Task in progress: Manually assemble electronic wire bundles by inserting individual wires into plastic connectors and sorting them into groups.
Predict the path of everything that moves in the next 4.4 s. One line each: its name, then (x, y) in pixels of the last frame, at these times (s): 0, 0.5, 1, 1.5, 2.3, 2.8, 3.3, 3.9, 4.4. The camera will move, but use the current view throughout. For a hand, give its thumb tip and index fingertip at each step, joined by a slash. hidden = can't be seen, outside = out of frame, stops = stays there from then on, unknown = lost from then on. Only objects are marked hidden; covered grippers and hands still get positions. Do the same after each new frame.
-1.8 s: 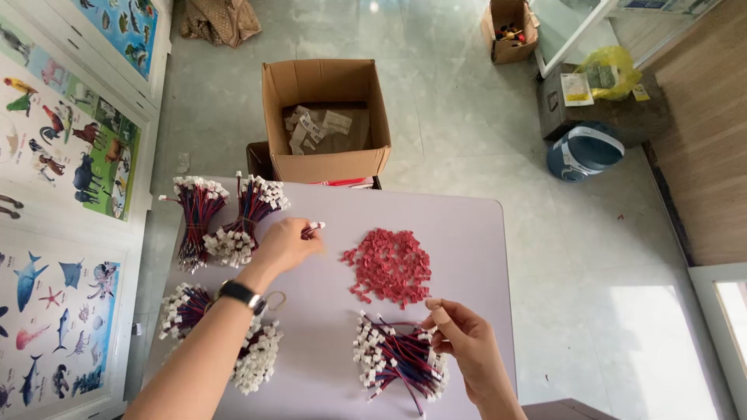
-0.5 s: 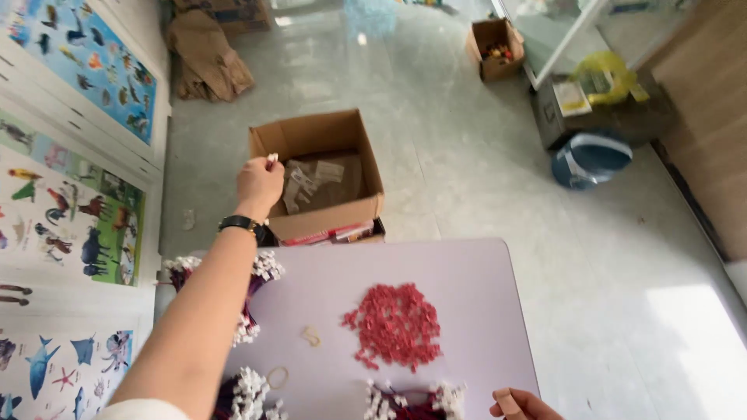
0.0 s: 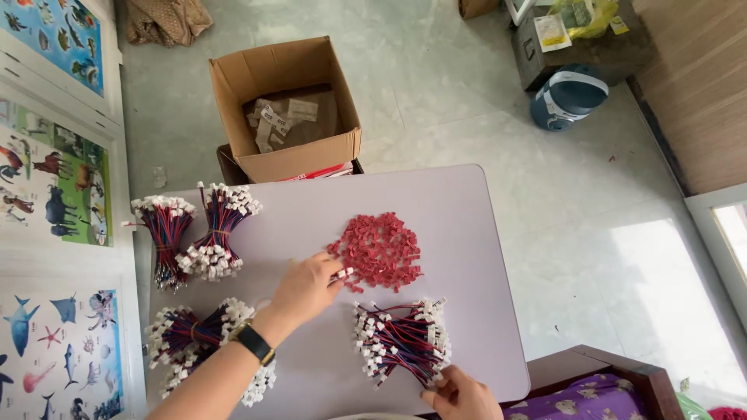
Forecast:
small bunch of red and blue wires with white connectors: (338, 276) (334, 287) (368, 307) (378, 320) (365, 304) (242, 331) (323, 310) (389, 308) (314, 256)
left hand: (342, 280)/(336, 278) (342, 295)/(337, 285) (386, 324)/(386, 319) (394, 336)/(390, 322) (377, 322)/(377, 310) (267, 336)/(268, 328) (341, 313)/(335, 293) (409, 321)/(401, 309) (326, 254)/(331, 254)
right hand: (427, 396)/(442, 379) (435, 399)/(438, 391) (428, 326)/(418, 311) (412, 329)/(398, 312) (405, 310)/(397, 314) (291, 346)/(285, 335) (363, 289)/(357, 286) (421, 301)/(408, 304) (423, 349)/(428, 330)

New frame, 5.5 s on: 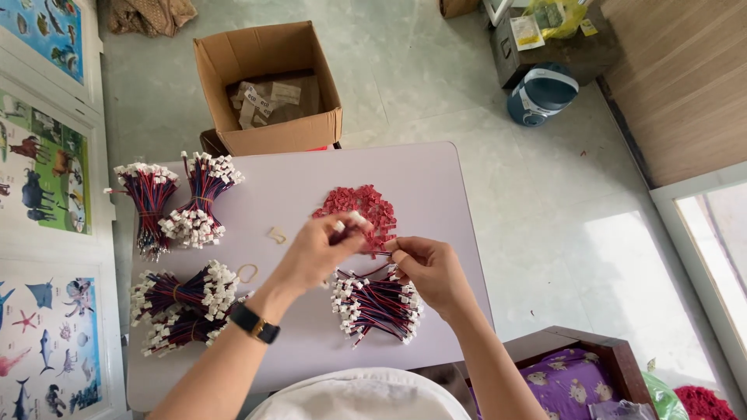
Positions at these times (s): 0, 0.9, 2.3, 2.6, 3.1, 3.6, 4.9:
small bunch of red and blue wires with white connectors: (345, 226) (360, 251) (315, 238) (341, 236) (344, 253) (338, 254) (338, 245)
left hand: (361, 239)/(366, 232) (383, 255)/(384, 250) (329, 242)/(326, 246) (359, 239)/(360, 247) (368, 260)/(372, 249) (362, 266)/(366, 252) (341, 251)/(334, 247)
right hand: (395, 251)/(388, 249) (395, 248)/(382, 255) (397, 252)/(393, 250) (374, 245)/(360, 258) (382, 250)/(374, 254) (376, 255)/(367, 265) (423, 295)/(417, 290)

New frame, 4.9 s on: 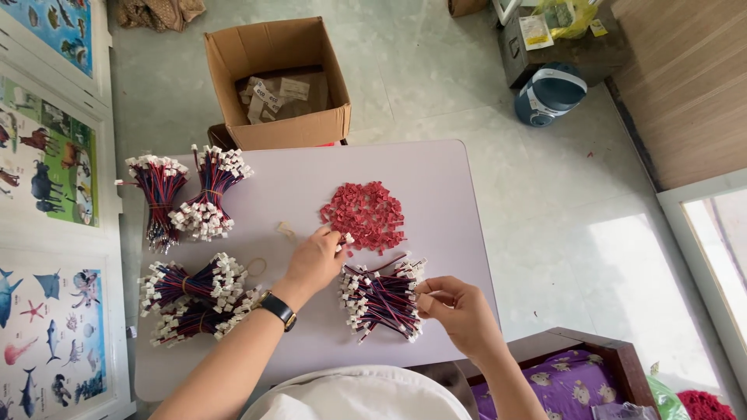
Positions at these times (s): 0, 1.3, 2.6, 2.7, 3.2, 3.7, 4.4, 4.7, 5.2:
small bunch of red and blue wires with white connectors: (342, 243) (332, 235) (356, 256) (358, 260) (316, 206) (323, 213) (343, 217) (357, 231) (356, 245)
left hand: (344, 249)/(338, 244) (358, 247)/(357, 250) (369, 262)/(368, 253) (369, 261)/(366, 253) (325, 217)/(329, 217) (325, 223)/(318, 216) (356, 222)/(353, 228) (374, 235)/(383, 231) (377, 251)/(376, 241)
right hand: (425, 295)/(419, 290) (370, 245)/(365, 250) (382, 254)/(375, 262) (384, 253)/(378, 261) (417, 288)/(415, 282) (417, 276)/(417, 270) (378, 239)/(377, 240) (389, 238)/(380, 239) (391, 243)/(380, 252)

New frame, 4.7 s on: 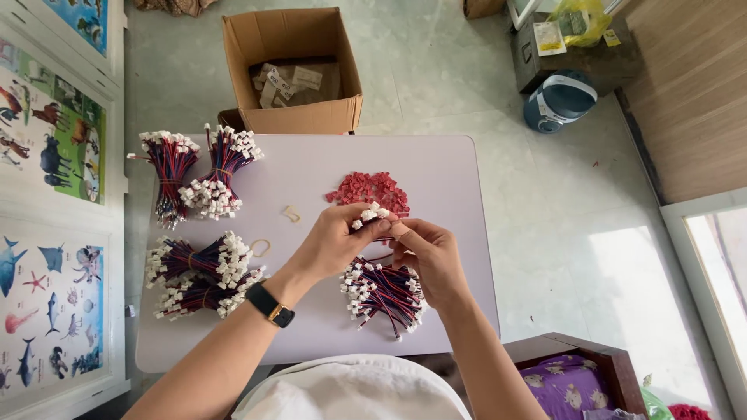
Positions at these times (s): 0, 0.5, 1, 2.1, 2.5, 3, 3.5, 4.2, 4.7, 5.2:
small bunch of red and blue wires with white connectors: (368, 217) (366, 231) (363, 229) (308, 201) (328, 207) (365, 228) (356, 228) (338, 212) (333, 217) (367, 230)
left hand: (385, 221)/(393, 218) (386, 238)/(385, 228) (379, 240)/(383, 217) (321, 210)/(316, 209) (340, 218)/(344, 215) (370, 234)/(387, 212) (371, 242)/(369, 232) (357, 223)/(363, 206) (334, 224)/(331, 215) (387, 227)/(388, 232)
right hand: (397, 226)/(388, 228) (399, 231)/(388, 241) (394, 276)/(398, 292) (409, 244)/(407, 236) (390, 224)/(383, 228) (392, 225)/(380, 228) (386, 233)/(377, 240) (420, 264)/(427, 269) (426, 286)/(425, 288) (394, 238)/(385, 238)

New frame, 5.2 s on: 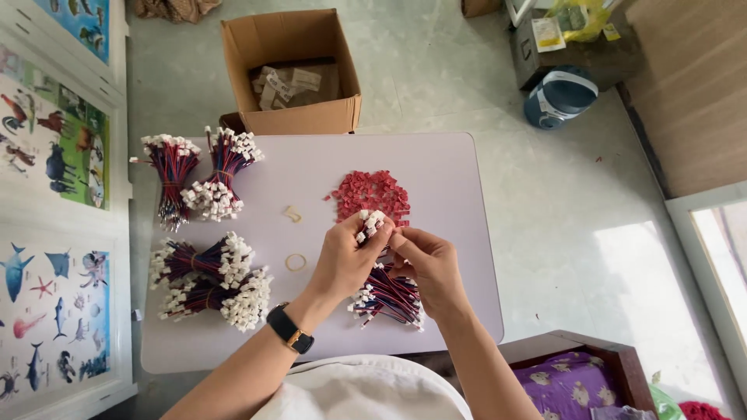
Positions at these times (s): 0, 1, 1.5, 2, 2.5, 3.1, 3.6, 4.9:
small bunch of red and blue wires with white connectors: (369, 228) (377, 243) (329, 212) (364, 232) (367, 220) (378, 235) (386, 236) (379, 231)
left hand: (388, 224)/(390, 230) (389, 246)/(393, 236) (349, 214)/(348, 215) (362, 244)/(359, 233) (388, 225)/(388, 224) (395, 243)/(400, 232) (400, 239)/(406, 229) (392, 240)/(394, 230)
right hand: (396, 236)/(387, 236) (403, 238)/(394, 246) (416, 289)/(431, 290) (420, 284)/(425, 281) (395, 232)/(387, 238) (410, 236)/(399, 242) (417, 232)/(407, 240) (404, 234)/(396, 244)

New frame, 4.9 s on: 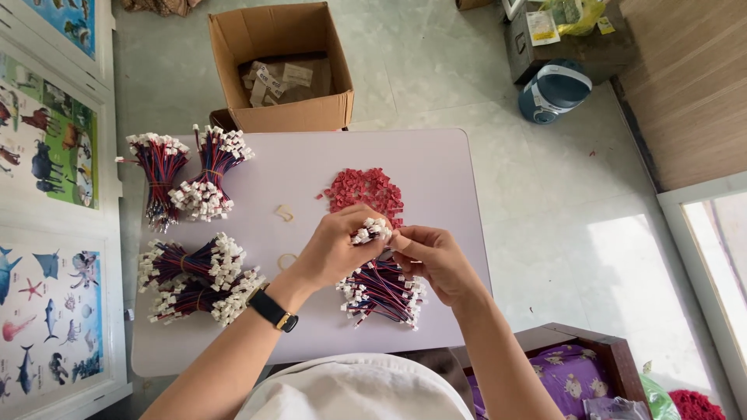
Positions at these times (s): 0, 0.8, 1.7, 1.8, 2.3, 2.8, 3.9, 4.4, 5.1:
small bunch of red and blue wires with white connectors: (370, 232) (381, 241) (391, 245) (373, 225) (281, 191) (314, 187) (382, 244) (300, 194) (315, 191)
left hand: (383, 242)/(386, 231) (398, 253)/(398, 248) (396, 250)/(402, 234) (387, 237)/(392, 223) (296, 188)/(292, 191) (322, 193)/(315, 191) (408, 248)/(408, 240) (309, 198)/(311, 201) (319, 198)/(314, 191)
right hand: (396, 234)/(388, 244) (411, 247)/(400, 253) (414, 244)/(405, 247) (422, 250)/(417, 257) (406, 301)/(413, 288) (412, 294)/(416, 289) (419, 243)/(406, 248) (402, 271)/(404, 267) (416, 248)/(408, 252)

